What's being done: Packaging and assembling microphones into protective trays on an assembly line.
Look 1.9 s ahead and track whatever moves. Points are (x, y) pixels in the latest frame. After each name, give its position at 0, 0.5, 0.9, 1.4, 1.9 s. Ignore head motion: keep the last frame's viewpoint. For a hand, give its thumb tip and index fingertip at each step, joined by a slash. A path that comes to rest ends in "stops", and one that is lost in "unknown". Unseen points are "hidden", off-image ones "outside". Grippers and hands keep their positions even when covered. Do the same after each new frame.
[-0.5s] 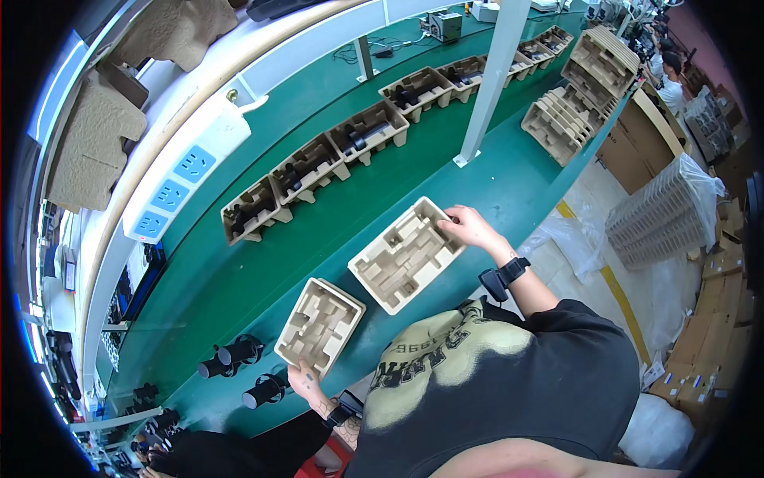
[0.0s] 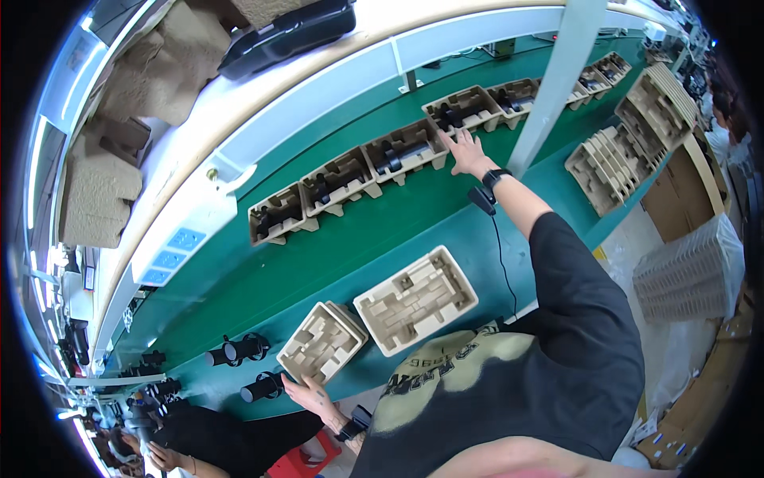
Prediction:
small stack of empty pulp trays: (321, 343) (322, 343) (337, 327) stops
pulp tray with microphone parts: (402, 152) (402, 152) (407, 141) (411, 138) (419, 139)
pulp tray with microphone parts: (462, 114) (464, 107) (472, 107) (474, 106) (480, 105)
left hand: (303, 376)/(283, 377) (299, 374)/(283, 367) (309, 247)/(300, 222) (317, 217)/(321, 207) (331, 216)/(322, 215)
right hand: (455, 171)/(443, 133) (448, 152)/(440, 130) (451, 145)/(445, 121) (457, 141)/(450, 133) (459, 140)/(456, 133)

